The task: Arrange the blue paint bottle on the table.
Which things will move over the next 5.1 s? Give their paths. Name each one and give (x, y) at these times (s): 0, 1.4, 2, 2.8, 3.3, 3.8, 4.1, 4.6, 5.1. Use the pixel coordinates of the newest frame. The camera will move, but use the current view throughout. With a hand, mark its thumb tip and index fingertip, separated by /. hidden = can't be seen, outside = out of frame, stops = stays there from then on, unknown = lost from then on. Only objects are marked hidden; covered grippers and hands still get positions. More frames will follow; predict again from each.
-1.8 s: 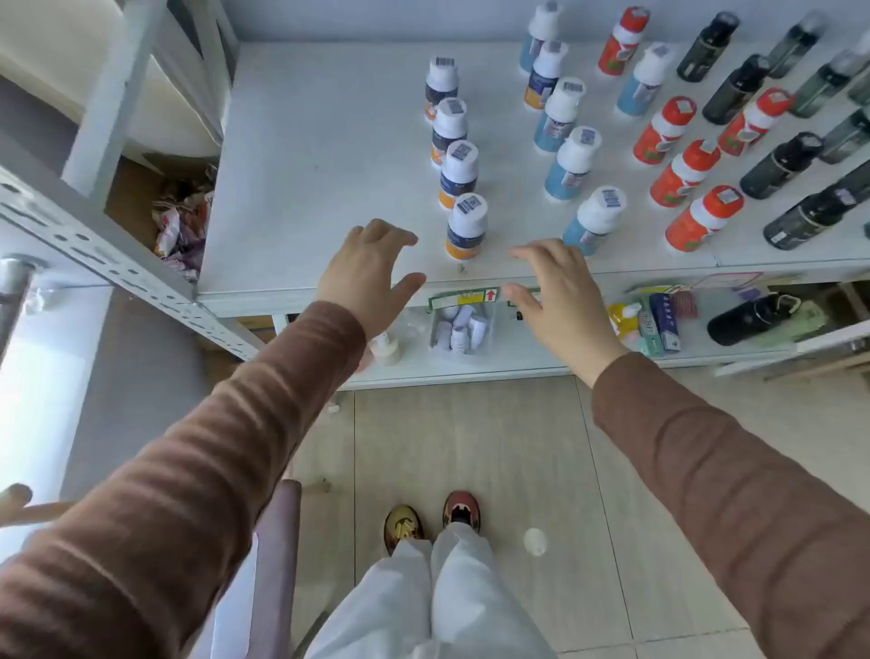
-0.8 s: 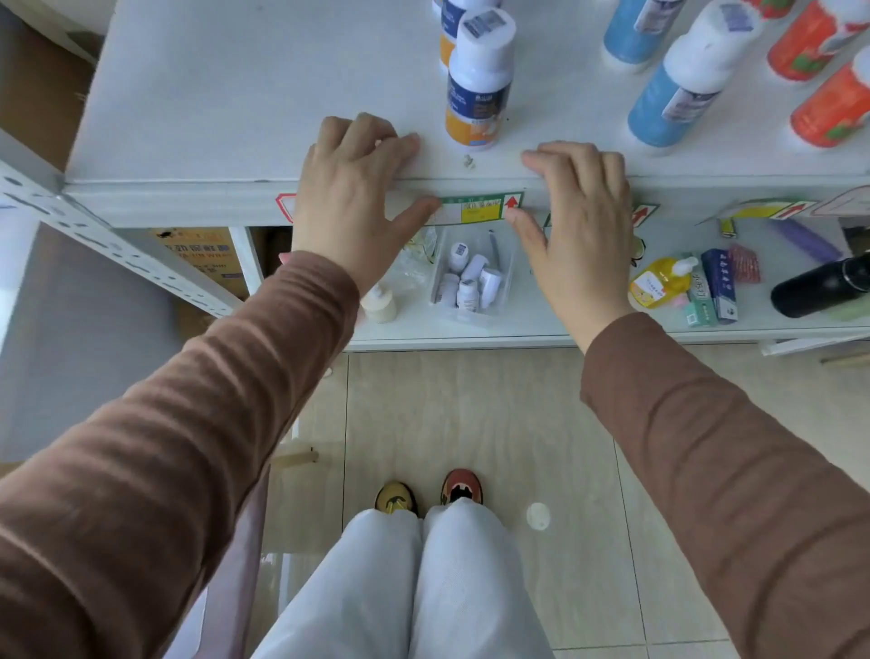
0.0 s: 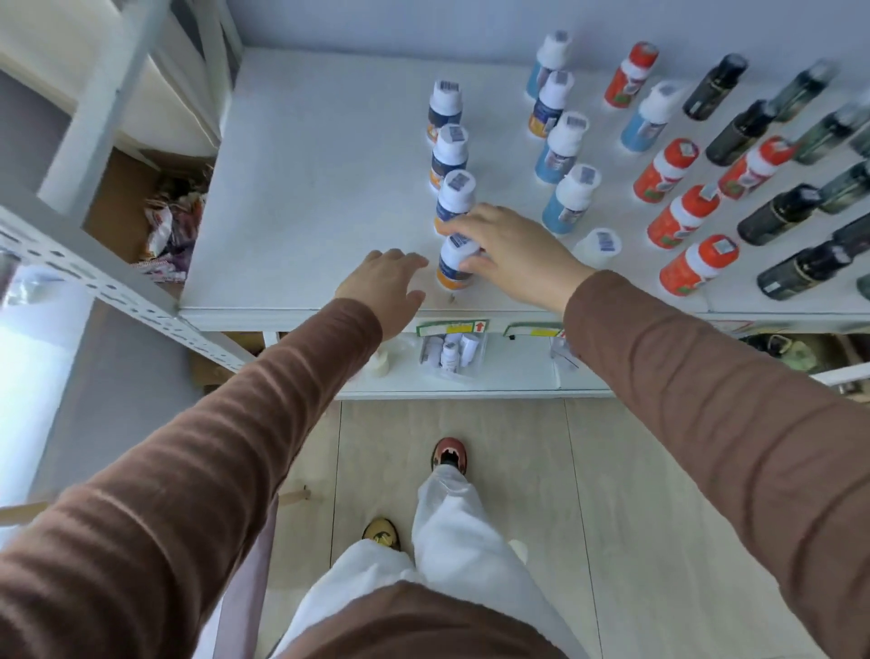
white bottle with navy and orange label: (454, 200) (454, 200) (455, 156) (458, 208) stops
white bottle with navy and orange label: (449, 155) (449, 155) (449, 155) (449, 155) (447, 171) (450, 99) (457, 123) (454, 162) (454, 162)
left hand: (419, 289)/(423, 258) (421, 211)/(423, 201) (426, 147)/(433, 169) (420, 190)/(422, 196) (416, 159)/(420, 162) (419, 82)/(422, 107) (423, 120)/(426, 138) (412, 135)/(416, 139) (415, 102)/(419, 105)
right hand: (465, 261)/(443, 230) (475, 188)/(454, 156) (461, 106)/(460, 111) (463, 198)/(450, 176) (463, 142)/(439, 138) (458, 50)/(454, 56) (471, 103)/(453, 84) (462, 122)/(450, 104) (454, 88)/(436, 78)

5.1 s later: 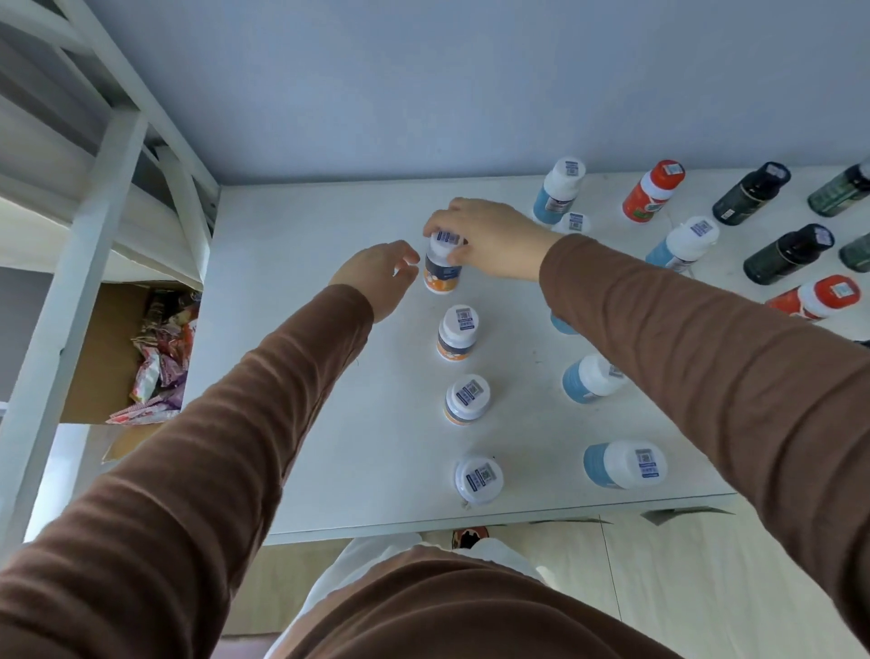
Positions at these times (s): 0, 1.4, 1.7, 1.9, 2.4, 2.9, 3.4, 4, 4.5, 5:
white bottle with light blue label: (624, 465) (624, 465) (624, 465) (624, 465) (624, 465) (624, 465) (624, 465) (624, 465) (624, 465) (642, 428)
left hand: (408, 265)/(414, 259) (417, 269)/(422, 263) (463, 293)/(470, 278) (544, 357)/(544, 333) (594, 530)/(587, 497) (549, 544)/(538, 493) (548, 521)/(533, 488) (546, 538)/(538, 490) (587, 499)/(577, 448) (589, 451)/(599, 432)
right hand: (452, 250)/(431, 234) (475, 264)/(458, 227) (554, 310)/(537, 279) (633, 371)/(611, 340) (720, 524)/(711, 495) (611, 543)/(634, 494) (605, 517)/(630, 490) (624, 524)/(634, 494) (668, 485)/(630, 440) (673, 407)/(661, 391)

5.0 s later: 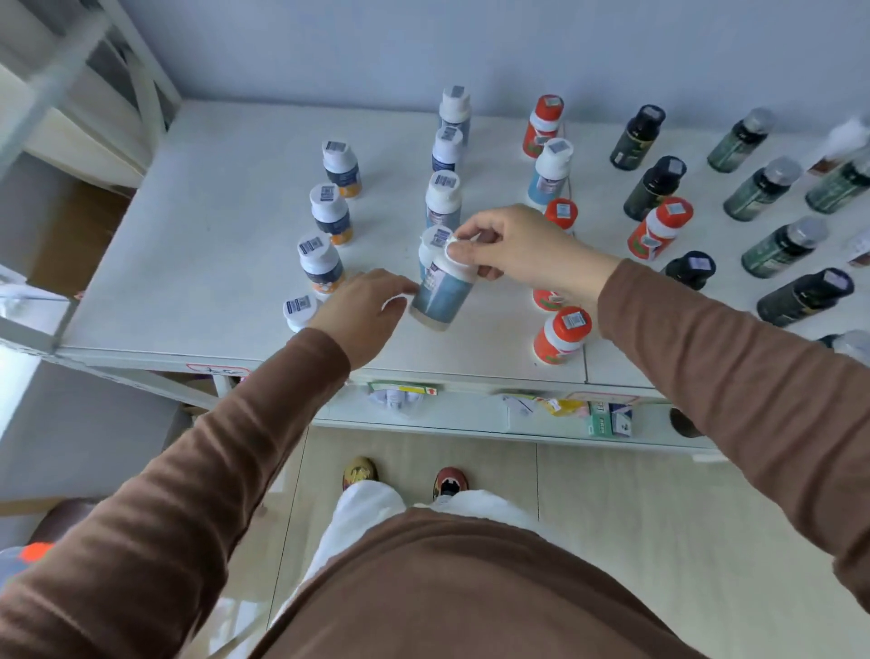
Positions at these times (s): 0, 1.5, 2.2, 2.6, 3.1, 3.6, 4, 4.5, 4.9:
white bottle with light blue label: (444, 287) (439, 319) stops
white bottle with light blue label: (443, 198) (443, 198) (443, 198) (443, 198) (442, 204) (453, 156) (446, 181) (443, 197) (443, 197)
left hand: (396, 300)/(416, 293) (404, 245)/(406, 254) (408, 234)/(407, 243) (406, 233)/(408, 234) (415, 207)/(414, 204) (419, 146)/(428, 171) (416, 171)/(422, 189) (403, 167)/(410, 182) (418, 152)/(418, 152)
right hand: (445, 249)/(454, 248) (435, 223)/(437, 207) (441, 231)/(433, 202) (432, 258)/(423, 223) (447, 195)/(428, 182) (458, 108)/(461, 119) (456, 168)/(435, 150) (477, 167)/(435, 156) (454, 144)/(431, 137)

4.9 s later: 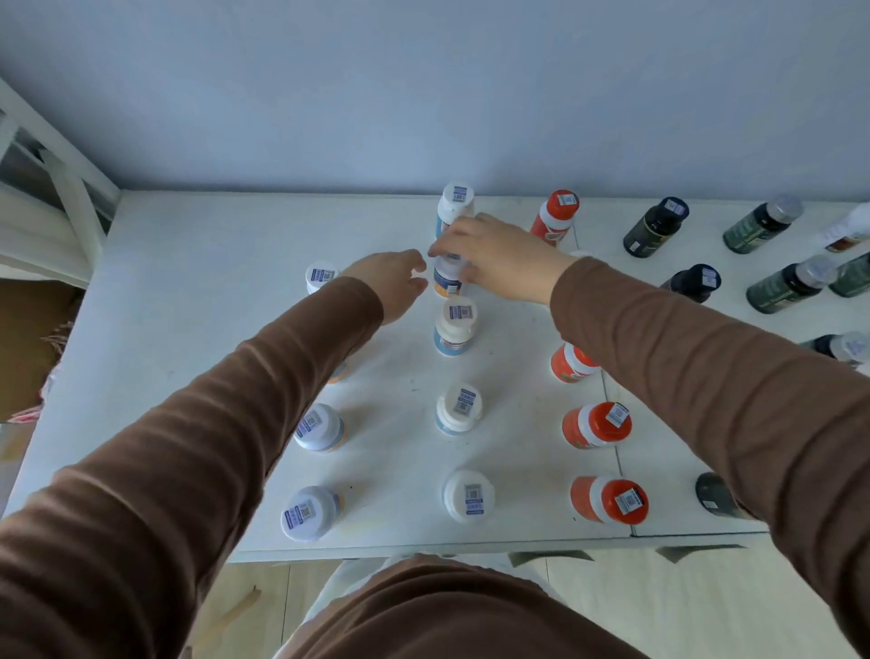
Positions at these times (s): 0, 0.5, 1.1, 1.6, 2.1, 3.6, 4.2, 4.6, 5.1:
white bottle with navy and orange label: (449, 273) (455, 233) (371, 212) (325, 229) stops
white bottle with light blue label: (455, 207) (455, 207) (455, 207) (455, 207) (455, 207) (451, 242) (449, 233) stops
left hand: (421, 275)/(418, 266) (425, 226)/(434, 240) (328, 196)/(341, 203) (272, 236)/(286, 239) (339, 214)/(343, 204) (414, 254)/(423, 251) (423, 262)/(435, 252) (512, 328)/(517, 306) (596, 505)/(591, 469)
right hand: (461, 262)/(434, 252) (469, 200)/(463, 196) (388, 193)/(363, 181) (357, 210)/(307, 205) (421, 182)/(397, 164) (465, 232)/(441, 210) (497, 260)/(479, 233) (605, 340)/(586, 312) (716, 506)/(692, 474)

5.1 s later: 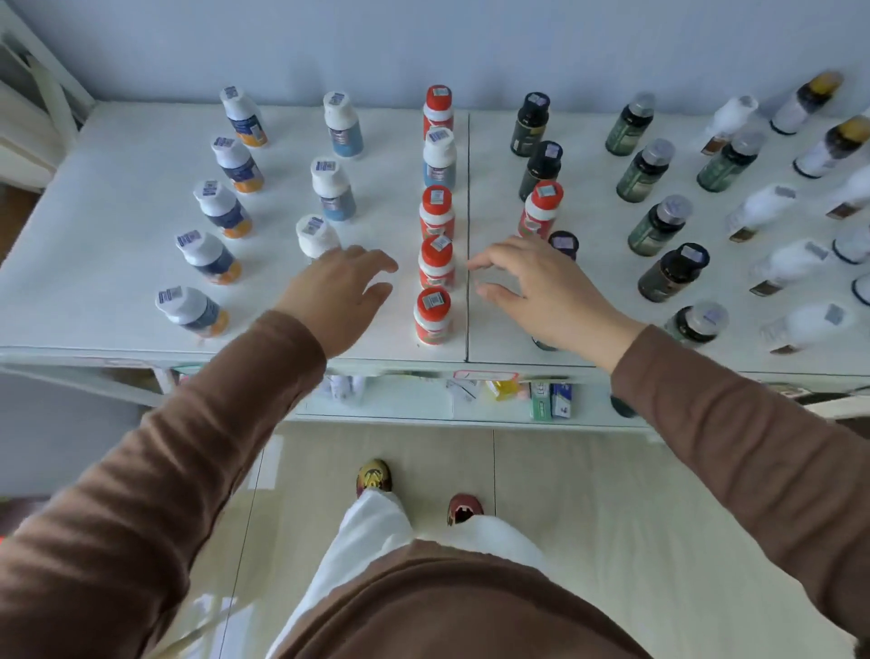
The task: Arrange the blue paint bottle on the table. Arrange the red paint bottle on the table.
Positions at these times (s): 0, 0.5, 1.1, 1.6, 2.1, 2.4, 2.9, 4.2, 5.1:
red bottle with red cap: (432, 315) (432, 315) (432, 315) (432, 315) (432, 315) (440, 302) (444, 289) (438, 313) (438, 313)
red bottle with red cap: (436, 261) (436, 261) (436, 261) (436, 261) (436, 261) (436, 261) (436, 261) (444, 216) (430, 265)
left hand: (383, 280)/(393, 264) (384, 382)/(381, 344) (379, 372)/(376, 340) (381, 381)/(376, 343) (402, 349)/(405, 319) (405, 313)/(419, 308) (407, 290)/(415, 300) (411, 214)/(421, 233) (409, 232)/(406, 225)
right hand: (483, 287)/(471, 267) (454, 392)/(465, 353) (426, 376)/(456, 356) (436, 383)/(456, 356) (437, 326)/(411, 288) (435, 278)/(431, 263) (440, 264)/(437, 249) (445, 180)/(447, 181) (432, 259)/(410, 234)

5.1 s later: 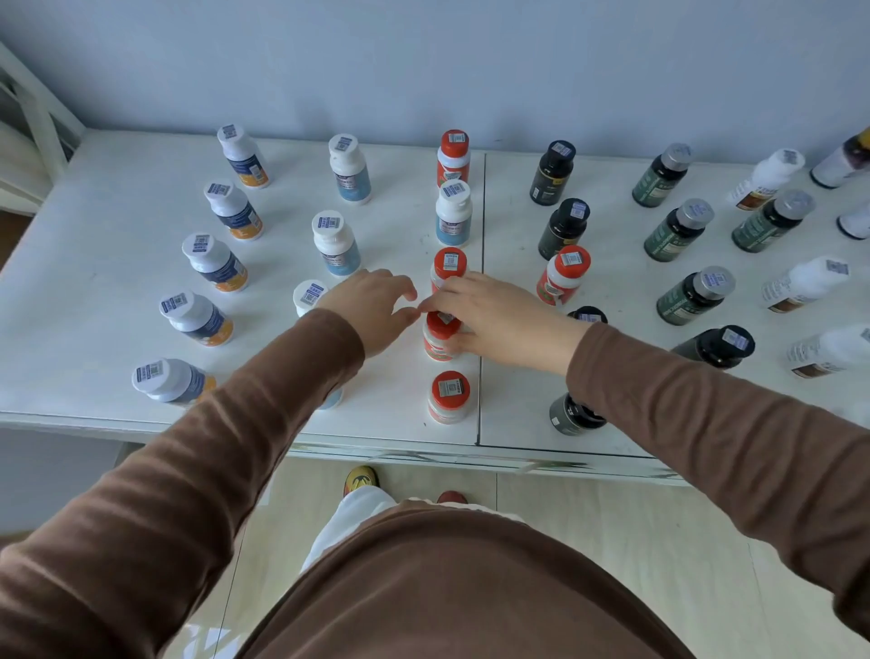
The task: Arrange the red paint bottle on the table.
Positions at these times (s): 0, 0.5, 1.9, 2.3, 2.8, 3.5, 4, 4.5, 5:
white bottle with light blue label: (453, 212) (453, 212) (453, 212) (453, 212) (457, 187) (450, 156) (368, 174) (334, 198) (340, 197)
left hand: (419, 302)/(415, 290) (415, 269)/(413, 262) (411, 253)/(411, 252) (410, 215)/(412, 206) (426, 186)/(427, 193) (426, 165)/(429, 169) (316, 138)/(328, 139) (288, 158)/(300, 157) (293, 154)/(305, 152)
right hand: (443, 335)/(420, 304) (455, 267)/(435, 248) (447, 261)/(428, 239) (467, 195)/(456, 174) (461, 165)/(455, 145) (456, 138)/(453, 113) (364, 164)/(357, 143) (336, 191)/(325, 174) (336, 191)/(325, 170)

